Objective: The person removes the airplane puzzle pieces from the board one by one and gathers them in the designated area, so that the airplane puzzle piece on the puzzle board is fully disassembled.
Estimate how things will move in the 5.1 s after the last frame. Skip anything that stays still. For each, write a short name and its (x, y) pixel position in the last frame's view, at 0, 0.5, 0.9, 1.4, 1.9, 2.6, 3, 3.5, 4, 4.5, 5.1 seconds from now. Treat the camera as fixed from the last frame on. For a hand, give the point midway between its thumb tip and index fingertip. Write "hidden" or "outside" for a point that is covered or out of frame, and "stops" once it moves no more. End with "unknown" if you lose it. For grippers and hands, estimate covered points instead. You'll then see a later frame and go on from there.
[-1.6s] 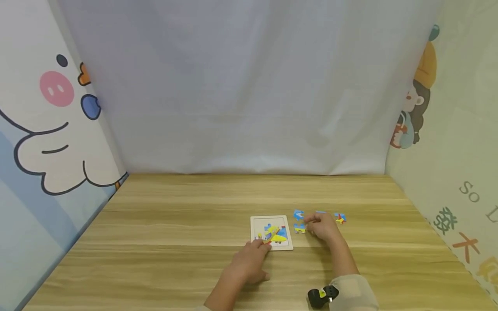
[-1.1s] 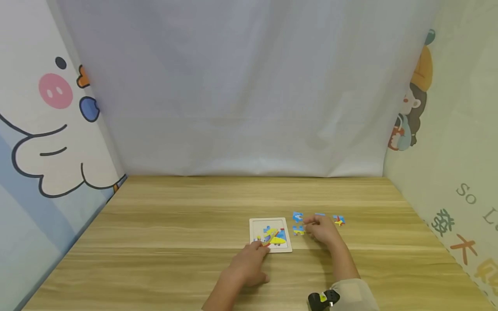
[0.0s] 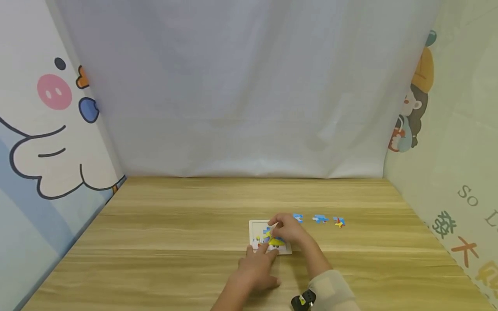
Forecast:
yellow airplane wing puzzle piece: (268, 232) (268, 233) (268, 232) (268, 232) (272, 228) (282, 228) (298, 229) (315, 231) (322, 232) stops
small thin stick: (273, 225) (272, 228) (272, 228) (273, 225) (278, 220) (289, 220) (303, 221) (322, 223) (330, 226) (330, 225) (322, 225)
right hand: (267, 225) (264, 228) (265, 228) (265, 228) (269, 220) (279, 220) (292, 219) (311, 220) (316, 223) (317, 223) (310, 222)

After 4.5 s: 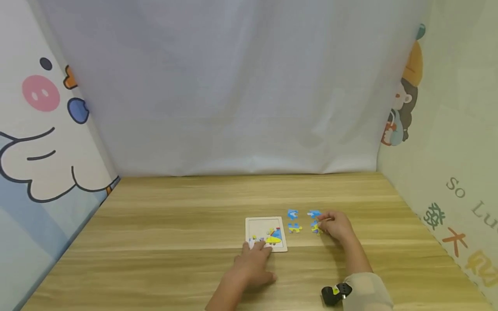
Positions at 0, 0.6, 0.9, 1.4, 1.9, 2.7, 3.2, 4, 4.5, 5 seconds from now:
blue, yellow and red puzzle piece: (275, 232) (275, 232) (275, 232) (275, 232) (275, 232) (276, 233) (275, 232) (276, 231) (277, 230) (295, 228)
small thin stick: (324, 220) (316, 220) (302, 220) (288, 222) (285, 226) (283, 227) (282, 225) (284, 223) (284, 222) (303, 221)
left hand: (270, 256) (273, 252) (278, 255) stops
right hand: (312, 218) (304, 217) (292, 217) (279, 219) (275, 226) (274, 230) (275, 227) (276, 225) (277, 223) (293, 220)

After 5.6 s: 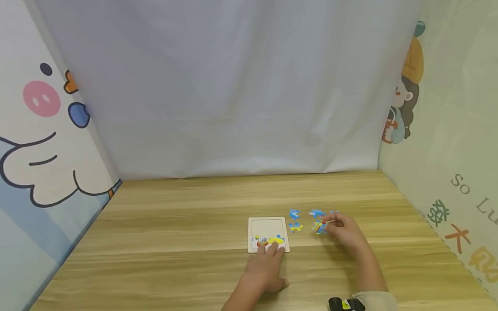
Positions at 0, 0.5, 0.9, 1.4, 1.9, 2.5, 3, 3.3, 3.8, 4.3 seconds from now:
blue, yellow and red puzzle piece: (321, 228) (337, 228) (340, 228) stops
small thin stick: (329, 222) (345, 222) (348, 223) (349, 223) (338, 221) (305, 218) (279, 220) (268, 223) hidden hidden
right hand: (316, 219) (332, 221) (335, 221) (336, 220) (326, 219) (296, 217) (271, 218) (261, 220) (254, 229) (256, 232)

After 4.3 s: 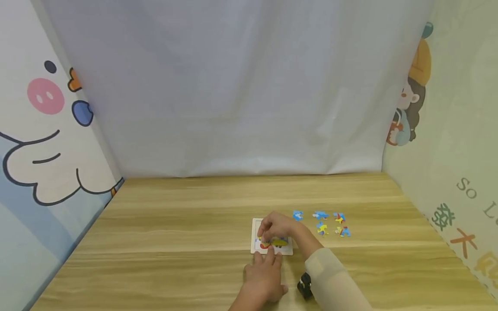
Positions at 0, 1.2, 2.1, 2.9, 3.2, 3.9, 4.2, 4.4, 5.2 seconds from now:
white and red corner puzzle piece: (261, 244) (260, 231) (273, 233) (304, 239) (306, 243) (304, 248) stops
small thin stick: hidden (263, 220) (278, 222) (310, 229) (312, 233) (308, 239) (309, 236) (309, 233) (295, 221)
left hand: (279, 263) (279, 264) (279, 263) (280, 264) (280, 263) (280, 264) (279, 264) (280, 264) (289, 265)
right hand: (258, 233) (255, 221) (269, 222) (298, 227) (300, 231) (298, 237) (298, 233) (298, 230) (286, 219)

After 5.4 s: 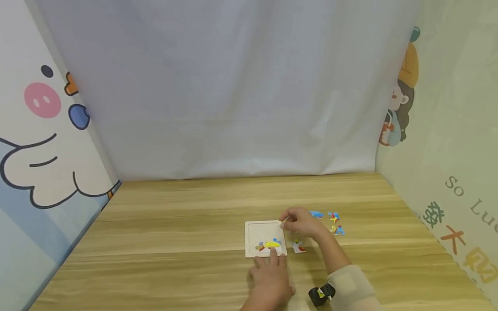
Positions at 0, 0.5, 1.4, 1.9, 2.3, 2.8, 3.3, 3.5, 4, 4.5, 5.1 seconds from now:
white, red and yellow puzzle piece: (263, 247) (263, 247) (263, 247) (263, 245) (262, 236) (263, 234) (278, 235) (288, 234) (304, 236) (314, 240) (320, 245)
small thin stick: (283, 222) (270, 226) hidden hidden (265, 228) (266, 225) (281, 228) (293, 227) (309, 230) (319, 233) (325, 237)
right hand: (276, 220) (263, 225) (259, 238) (259, 237) (260, 228) (260, 225) (275, 226) (285, 225) (301, 227) (310, 230) (316, 234)

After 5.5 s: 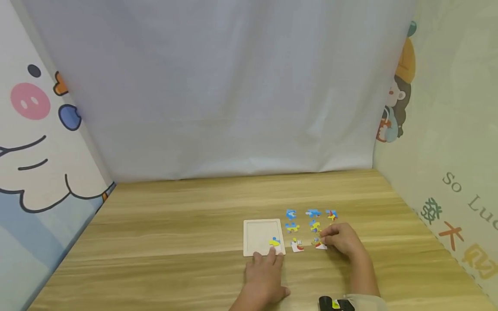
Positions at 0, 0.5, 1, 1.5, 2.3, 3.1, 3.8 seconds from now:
small thin stick: (324, 237) (323, 234) (317, 227) (296, 231) (279, 235) (278, 238) (275, 235)
left hand: (281, 265) (281, 265) (274, 259) (258, 250) (251, 238) stops
right hand: (315, 235) (314, 231) (308, 223) (288, 226) (272, 234) (269, 240) (270, 233)

